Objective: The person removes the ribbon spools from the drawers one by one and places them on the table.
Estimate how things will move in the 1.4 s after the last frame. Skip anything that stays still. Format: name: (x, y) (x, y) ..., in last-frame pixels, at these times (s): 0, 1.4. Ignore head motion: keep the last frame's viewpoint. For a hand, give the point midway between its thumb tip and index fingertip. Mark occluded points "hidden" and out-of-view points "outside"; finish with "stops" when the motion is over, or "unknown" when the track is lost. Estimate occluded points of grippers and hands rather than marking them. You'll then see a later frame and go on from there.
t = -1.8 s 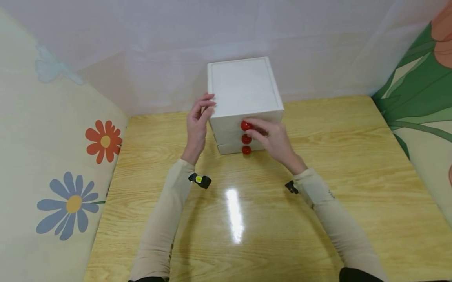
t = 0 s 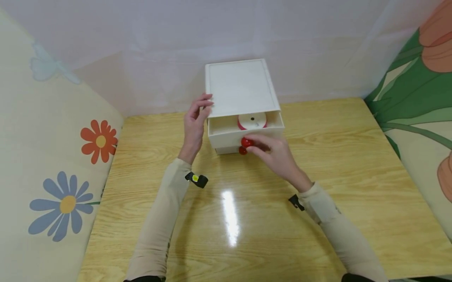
right hand: (238, 145) (242, 156)

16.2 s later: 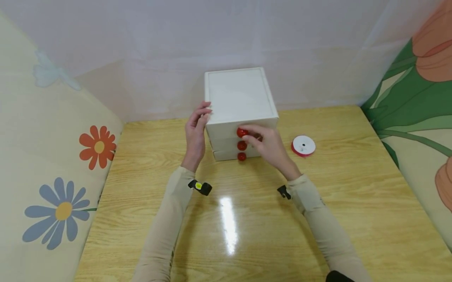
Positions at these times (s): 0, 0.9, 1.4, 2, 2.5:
right hand: (234, 133) (240, 138) (237, 145) (234, 147) (234, 152)

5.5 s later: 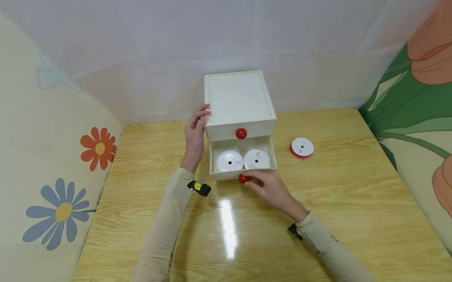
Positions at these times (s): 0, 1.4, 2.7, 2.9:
right hand: (236, 180) (231, 162) (226, 167) (225, 167)

